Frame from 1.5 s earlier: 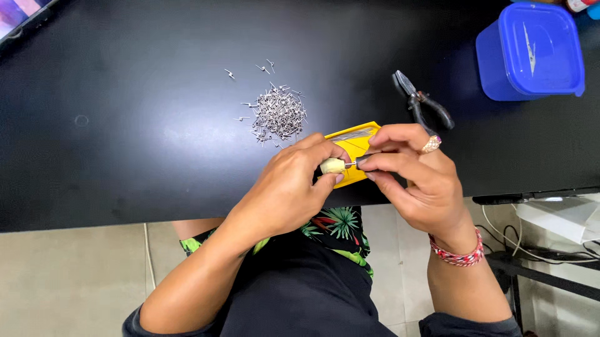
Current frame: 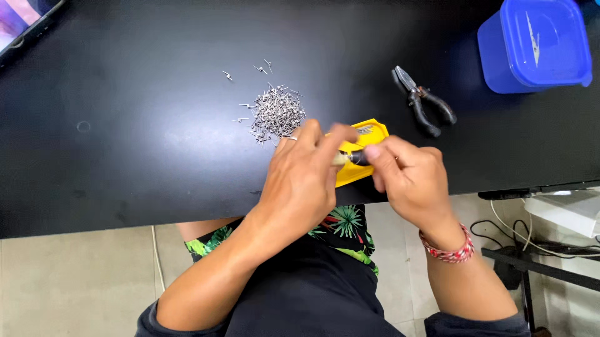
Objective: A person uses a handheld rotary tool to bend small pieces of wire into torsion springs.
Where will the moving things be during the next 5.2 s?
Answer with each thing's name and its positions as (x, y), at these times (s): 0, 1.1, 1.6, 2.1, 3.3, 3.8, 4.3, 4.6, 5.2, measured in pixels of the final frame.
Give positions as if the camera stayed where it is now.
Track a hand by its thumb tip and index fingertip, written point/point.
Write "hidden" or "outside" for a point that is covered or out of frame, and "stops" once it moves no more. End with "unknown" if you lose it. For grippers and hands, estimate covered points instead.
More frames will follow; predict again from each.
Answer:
yellow-taped mandrel tool with metal pin: (337, 159) (265, 128) (329, 164) (334, 172) (334, 171) (340, 168) (338, 162) (343, 165) (312, 134)
black-handled winding tool: (362, 157) (383, 152) (393, 180) hidden (365, 170) (364, 167) (367, 161) (369, 162) (421, 133)
left hand: (332, 168)/(342, 145) (277, 135)/(256, 127) (332, 174)/(344, 152) (335, 179)/(357, 167) (337, 178)/(344, 167) (333, 165)/(352, 160) (331, 162)/(352, 157) (334, 165)/(363, 154) (329, 147)/(324, 131)
right hand: (362, 156)/(369, 153) (370, 144)/(370, 144) (372, 164)/(379, 171) (366, 176)/(368, 186) (366, 175)/(374, 163) (386, 148)/(381, 208) (354, 175)/(364, 149) (383, 149)/(386, 188) (410, 139)/(425, 125)

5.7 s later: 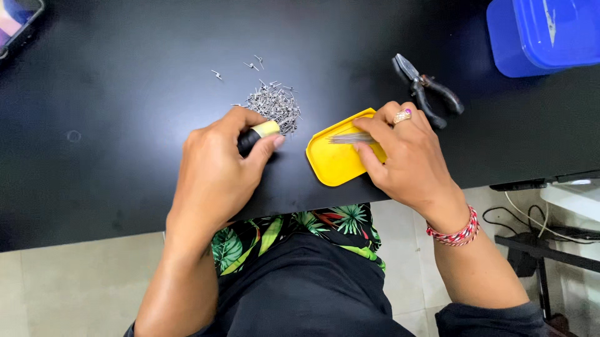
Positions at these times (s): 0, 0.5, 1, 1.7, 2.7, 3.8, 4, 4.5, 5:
yellow-taped mandrel tool with metal pin: (259, 134) (295, 151) (311, 151) (305, 146) (323, 171) (313, 163) (313, 162) (323, 172) (321, 169)
black-handled winding tool: (403, 139) (387, 146) (397, 161) hidden (384, 192) (365, 171) (371, 155) (356, 167) (355, 164)
left hand: (274, 139)/(263, 130) (315, 173)/(305, 135) (316, 162)/(324, 137) (310, 156)/(322, 138) (323, 176)/(344, 163) (316, 170)/(330, 160) (318, 170)/(328, 156) (324, 178)/(333, 167) (329, 178)/(325, 163)
right hand: (362, 143)/(361, 123) (366, 140)/(367, 143) (371, 145)/(374, 150) (357, 140)/(363, 145) (359, 177)/(363, 185) (346, 173)/(347, 164) (370, 165)/(369, 151) (358, 172)/(361, 159) (357, 174)/(355, 156)

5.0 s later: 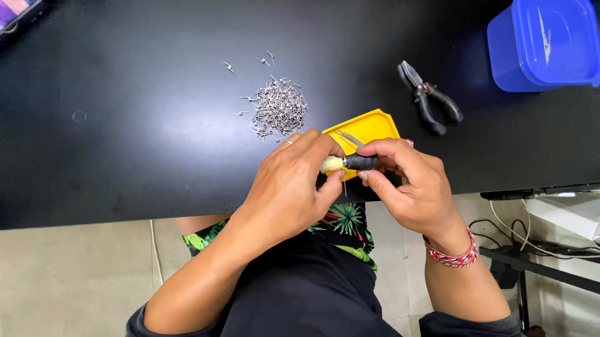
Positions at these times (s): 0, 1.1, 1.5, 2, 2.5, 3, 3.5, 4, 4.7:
yellow-taped mandrel tool with metal pin: (330, 164) (335, 159) (339, 159) (303, 127) (302, 144) (310, 148) (327, 161) stops
black-handled winding tool: (362, 162) (366, 156) (371, 156) (429, 136) (396, 157) (395, 156) (395, 185) (385, 174) (373, 161)
left hand: (337, 173)/(334, 158) (331, 161)/(344, 153) (323, 160)/(351, 146) (325, 145)/(318, 128) (321, 165)/(312, 127) (324, 160)/(320, 138) (327, 167)/(345, 151) (334, 172)/(348, 155) (327, 172)/(340, 159)
right hand: (363, 172)/(362, 154) (363, 164)/(371, 151) (360, 163)/(369, 148) (409, 133)/(411, 126) (379, 142)/(377, 149) (377, 142)/(376, 147) (374, 168)/(378, 175) (363, 177)/(350, 174) (372, 166)/(368, 154)

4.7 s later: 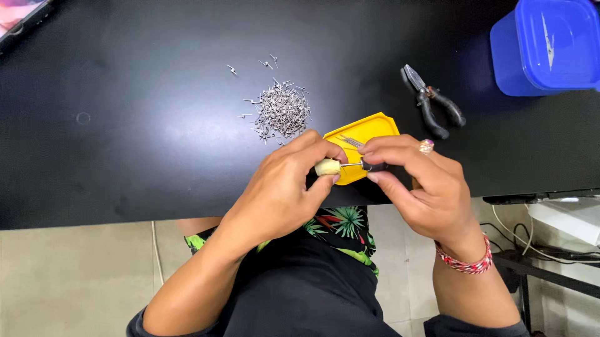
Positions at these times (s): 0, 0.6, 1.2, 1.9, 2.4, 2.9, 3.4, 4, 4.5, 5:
yellow-taped mandrel tool with metal pin: (325, 168) (333, 170) (342, 169) (342, 162) (282, 126) (307, 148) (335, 172) (323, 165) (329, 169) (335, 170)
black-handled winding tool: (374, 165) (364, 167) (365, 167) (367, 161) (412, 155) (402, 161) (397, 197) (375, 191) (376, 171) (367, 168)
left hand: (328, 176)/(341, 162) (332, 180)/(339, 164) (331, 167)/(352, 155) (327, 165)/(345, 152) (309, 138)/(298, 125) (320, 166)/(316, 131) (334, 177)/(360, 165) (332, 172)/(346, 161) (330, 177)/(341, 166) (334, 180)/(342, 166)
right hand: (373, 170)/(369, 158) (362, 179)/(365, 157) (373, 155)/(376, 186) (368, 162)/(370, 155) (384, 157)/(388, 145) (382, 147)/(381, 154) (372, 185)/(369, 188) (358, 181)/(352, 171) (366, 177)/(364, 165) (363, 185)/(372, 158)

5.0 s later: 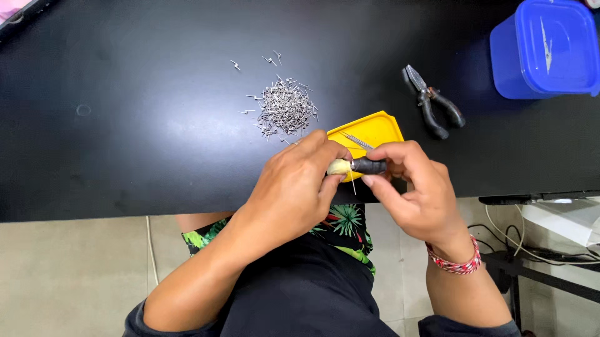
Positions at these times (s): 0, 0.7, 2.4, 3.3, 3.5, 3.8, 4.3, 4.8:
yellow-taped mandrel tool with metal pin: (337, 167) (345, 166) (178, 136) (278, 155) (274, 139) (243, 145) (231, 142) (287, 167)
left hand: (337, 176)/(345, 162) (339, 165)/(364, 157) (194, 140)/(185, 139) (300, 173)/(282, 143) (294, 148)/(272, 133) (270, 144)/(252, 135) (242, 139)/(228, 126) (301, 176)/(298, 155)
right hand: (365, 182)/(374, 156) (382, 157)/(376, 184) (537, 182)/(536, 173) (391, 209)/(390, 202) (352, 196)/(351, 190) (318, 196)/(318, 192) (368, 229)/(368, 227) (376, 162)/(385, 150)

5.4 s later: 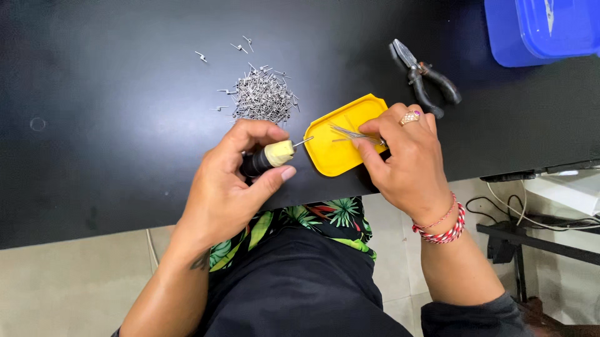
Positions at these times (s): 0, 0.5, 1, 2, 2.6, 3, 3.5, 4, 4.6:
yellow-taped mandrel tool with metal pin: (273, 155) (300, 157) (317, 178) (299, 173) (313, 179) (315, 182) (321, 179) (323, 173) (319, 169)
black-handled winding tool: (382, 142) (397, 154) (386, 160) (365, 173) (356, 171) (350, 177) (351, 174) (352, 170) (361, 163)
left hand: (287, 168)/(280, 138) (306, 168)/(314, 145) (315, 183)/(342, 171) (307, 182)/(317, 168) (316, 189)/(325, 176) (314, 194)/(324, 180) (313, 182)/(335, 171) (309, 173)/(331, 164) (311, 174)/(322, 158)
right hand: (360, 136)/(366, 135) (369, 140)/(372, 149) (351, 188)/(348, 191) (358, 184)/(361, 169) (351, 179)/(341, 184) (351, 192)/(355, 167) (353, 184)/(359, 179) (358, 174)/(358, 163) (355, 170)/(360, 161)

